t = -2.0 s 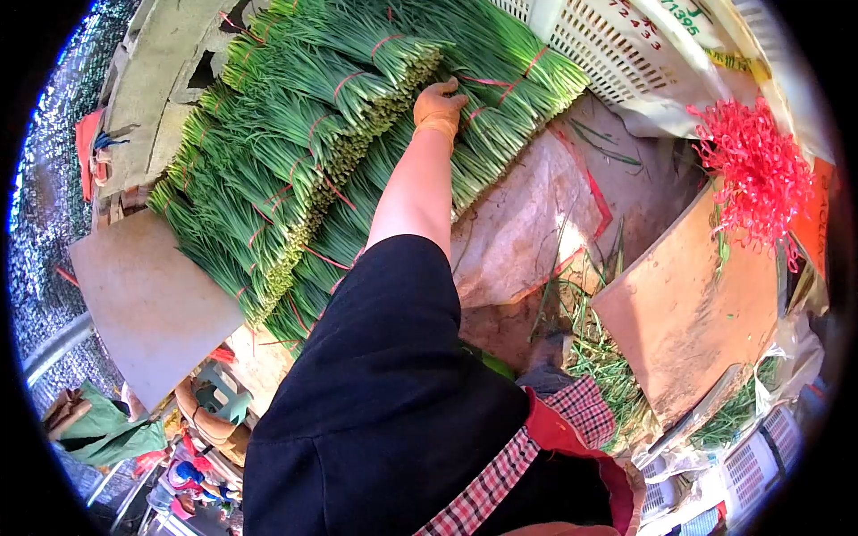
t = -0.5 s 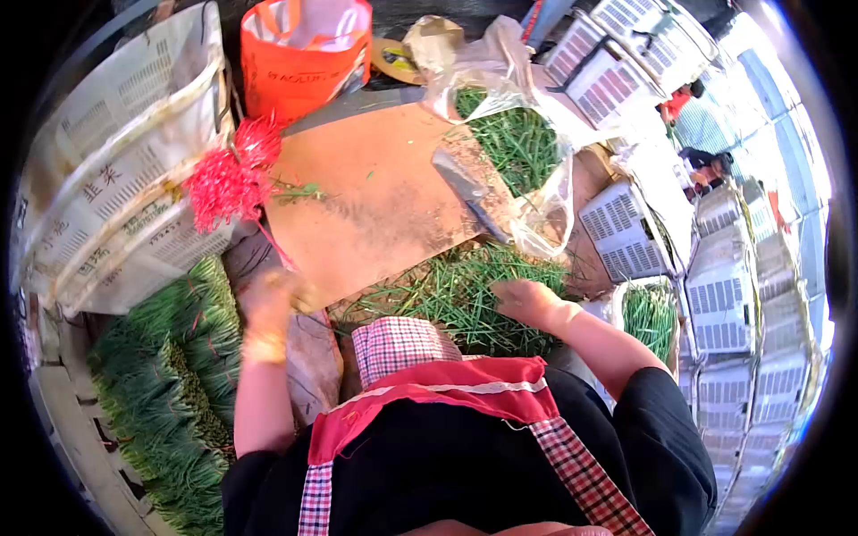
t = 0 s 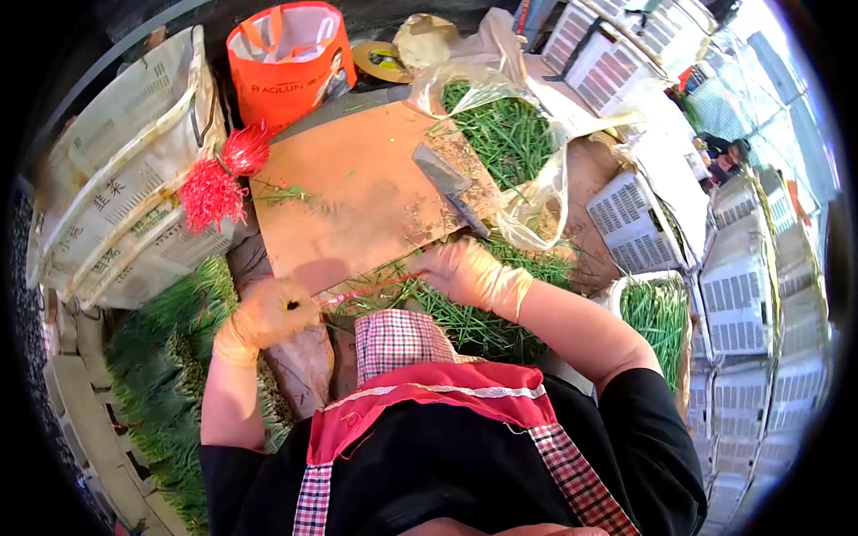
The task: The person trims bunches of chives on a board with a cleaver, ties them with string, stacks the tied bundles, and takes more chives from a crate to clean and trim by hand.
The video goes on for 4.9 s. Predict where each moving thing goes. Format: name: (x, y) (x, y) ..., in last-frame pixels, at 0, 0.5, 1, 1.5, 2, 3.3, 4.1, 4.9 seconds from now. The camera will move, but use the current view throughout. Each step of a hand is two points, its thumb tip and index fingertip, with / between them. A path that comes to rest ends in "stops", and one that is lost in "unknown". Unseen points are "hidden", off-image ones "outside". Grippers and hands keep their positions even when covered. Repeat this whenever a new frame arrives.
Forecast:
red tying string: (365, 288) (367, 222) (379, 221) (402, 224) stops
left hand: (316, 309)/(310, 320) (302, 249)/(295, 247) (349, 239)/(351, 219) (346, 241)/(348, 203) (481, 212)/(496, 171) (562, 270)/(586, 244) unknown
right hand: (429, 279)/(417, 266) (420, 207)/(412, 207) (423, 208)/(414, 199) (566, 341)/(570, 320) (630, 455)/(645, 447) (635, 463)/(650, 447) (627, 472)/(646, 452) (616, 483)/(639, 458)

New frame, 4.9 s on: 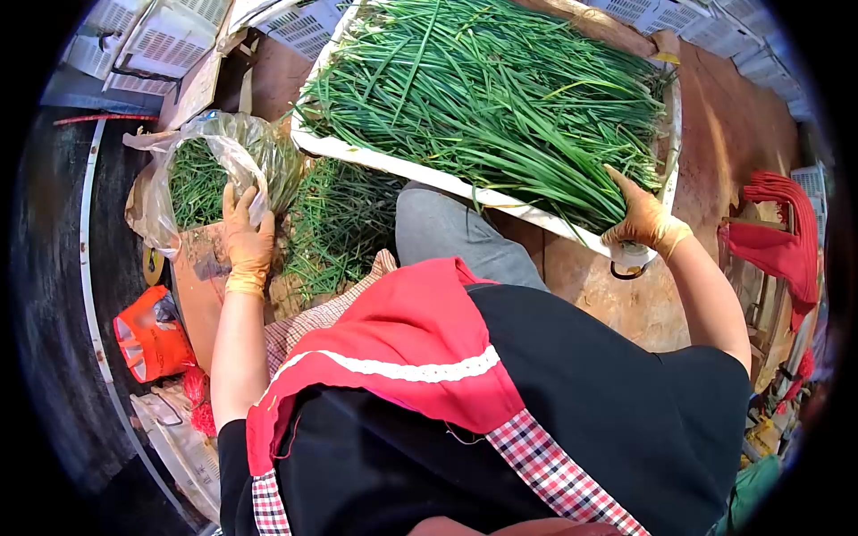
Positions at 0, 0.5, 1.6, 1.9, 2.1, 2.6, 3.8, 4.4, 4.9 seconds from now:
bunch of loose chives: (556, 174) (544, 119) (536, 170) (534, 172) (540, 171) (626, 120) outside (177, 214) (222, 286)
left hand: (268, 217)/(252, 191) (421, 103)/(437, 55) (569, 173)/(579, 185) (568, 181)/(574, 188) (565, 156)/(585, 180) outside/(704, 28) (490, 111)/outside (218, 274)/(137, 261) (125, 370)/(98, 348)
right hand: (608, 237)/(611, 166) (632, 151)/(613, 115) (563, 230)/(569, 206) (576, 204)/(577, 188) (576, 165)/(578, 166) (648, 109)/(594, 69) (393, 62)/(383, 4) (156, 304)/(140, 276) (202, 315)/(192, 316)

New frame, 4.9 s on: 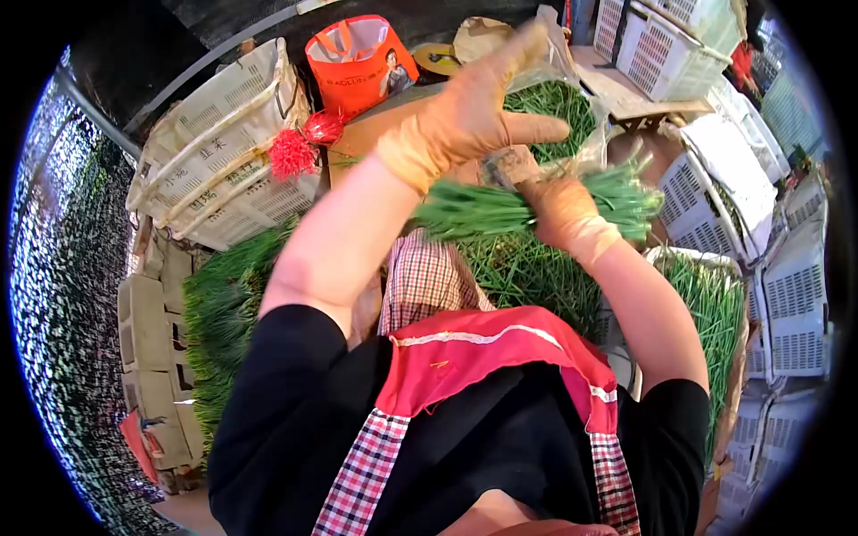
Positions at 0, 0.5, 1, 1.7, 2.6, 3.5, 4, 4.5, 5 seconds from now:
bunch of loose chives: (530, 208) (557, 222) (446, 271) (446, 268) (443, 262) (446, 270) (455, 262) stops
left hand: (553, 138)/(543, 68) (483, 292)/(495, 292) (384, 315)/(388, 307) (398, 309)/(392, 297) (397, 311)/(403, 298) (395, 302)/(383, 291) (413, 296)/(420, 284) (414, 300)/(418, 284) (410, 300)/(405, 284)
right hand: (541, 213)/(531, 195) (511, 241)/(508, 228) (598, 252)/(593, 242) (575, 232)/(570, 235) (602, 256)/(606, 243) (531, 286)/(525, 276) (555, 276)/(547, 272) (649, 248)/(651, 252) (534, 281)/(528, 278)

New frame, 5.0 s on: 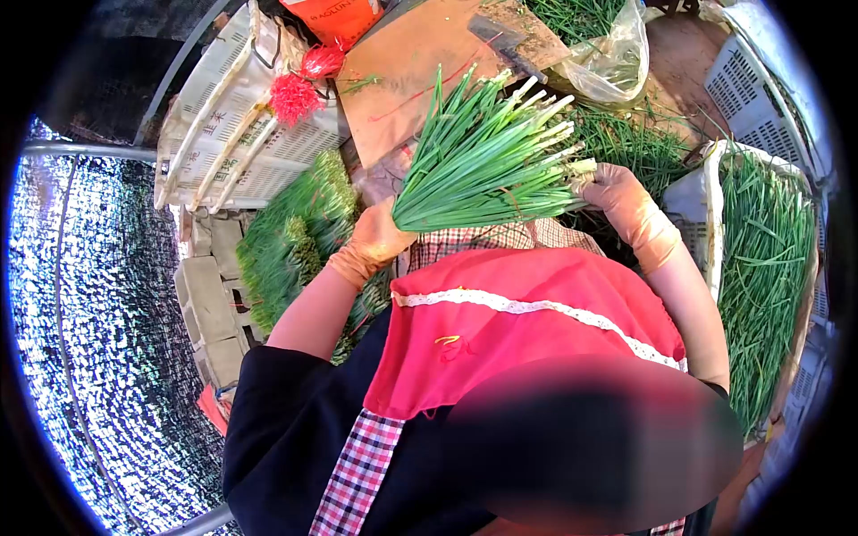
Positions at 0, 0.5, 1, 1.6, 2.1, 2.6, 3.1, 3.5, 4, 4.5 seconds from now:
left hand: (428, 219)/(421, 202) (428, 218)/(419, 205) (424, 217)/(420, 206) (427, 222)/(421, 210) (426, 216)/(413, 211) (424, 216)/(417, 209) (428, 218)/(422, 208) (429, 218)/(418, 208) (431, 215)/(426, 201) (420, 215)/(403, 213)
right hand: (573, 181)/(565, 177) (724, 149)/(717, 154) (557, 176)/(549, 163) (569, 156)/(579, 131) (582, 169)/(578, 157) (573, 179)/(570, 132) (770, 145)/(771, 133) (580, 191)/(573, 190) (553, 182)/(556, 172) (590, 134)/(587, 131)

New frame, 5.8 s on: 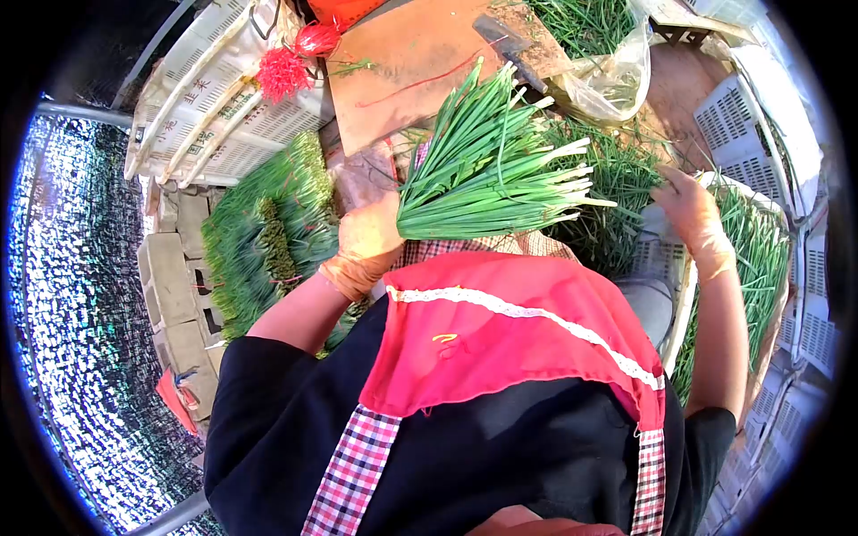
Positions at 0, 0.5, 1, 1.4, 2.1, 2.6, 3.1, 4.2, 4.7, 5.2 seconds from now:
bunch of loose chives: (480, 172) (475, 169) (474, 168) (476, 172) (473, 179) (467, 184) (473, 183) (471, 187) (482, 191) (484, 191)
left hand: (413, 214)/(392, 211) (411, 215)/(390, 211) (409, 215)/(390, 210) (408, 216)/(392, 208) (399, 220)/(389, 213) (396, 219)/(393, 213) (400, 219)/(392, 217) (395, 219)/(392, 214) stops
right hand: (658, 192)/(663, 173) (708, 197)/(714, 202) (573, 182)/(565, 162) (585, 186)/(579, 167) (691, 179)/(692, 153) (517, 170)/(533, 163) (629, 153)/(627, 139) (553, 126)/(536, 114) (588, 200)/(591, 191) (583, 154)/(576, 143)

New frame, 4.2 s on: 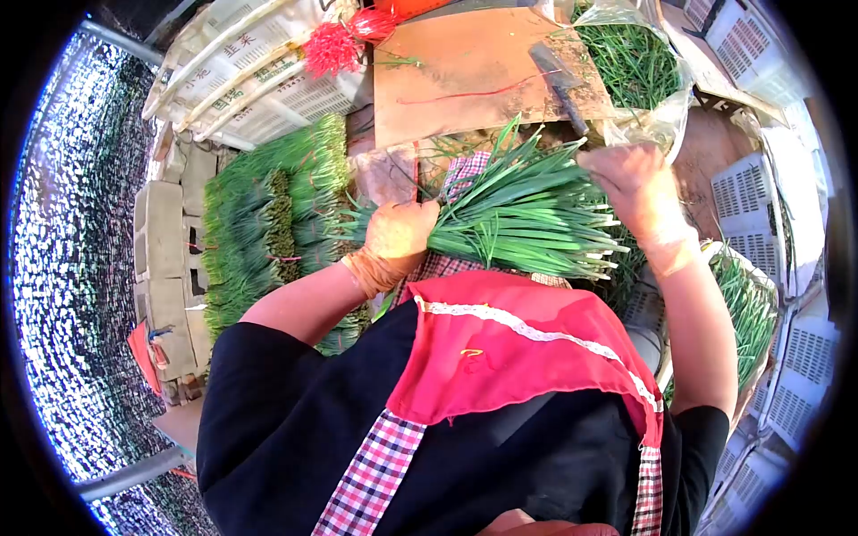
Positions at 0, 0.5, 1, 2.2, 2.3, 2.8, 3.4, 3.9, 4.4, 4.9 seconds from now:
bunch of loose chives: (507, 212) (515, 218) (517, 219) (516, 220) (515, 221) (516, 223) (513, 220) (511, 221) (515, 220) (557, 144)
left hand: (425, 226)/(423, 221) (423, 223)/(428, 214) (426, 219)/(434, 207) (428, 222)/(437, 205) (427, 223)/(437, 205) (427, 224)/(436, 205) (423, 227)/(426, 209) (433, 225)/(428, 213) (432, 221)/(432, 210) (546, 94)/(585, 91)
right hand: (602, 176)/(590, 162) (615, 251)/(618, 242) (615, 205)/(611, 193) (592, 203)/(592, 203) (659, 194)/(651, 195) (576, 219)/(569, 191) (663, 199)/(664, 195) (609, 225)/(607, 227) (602, 159)/(599, 137) (666, 214)/(658, 210)

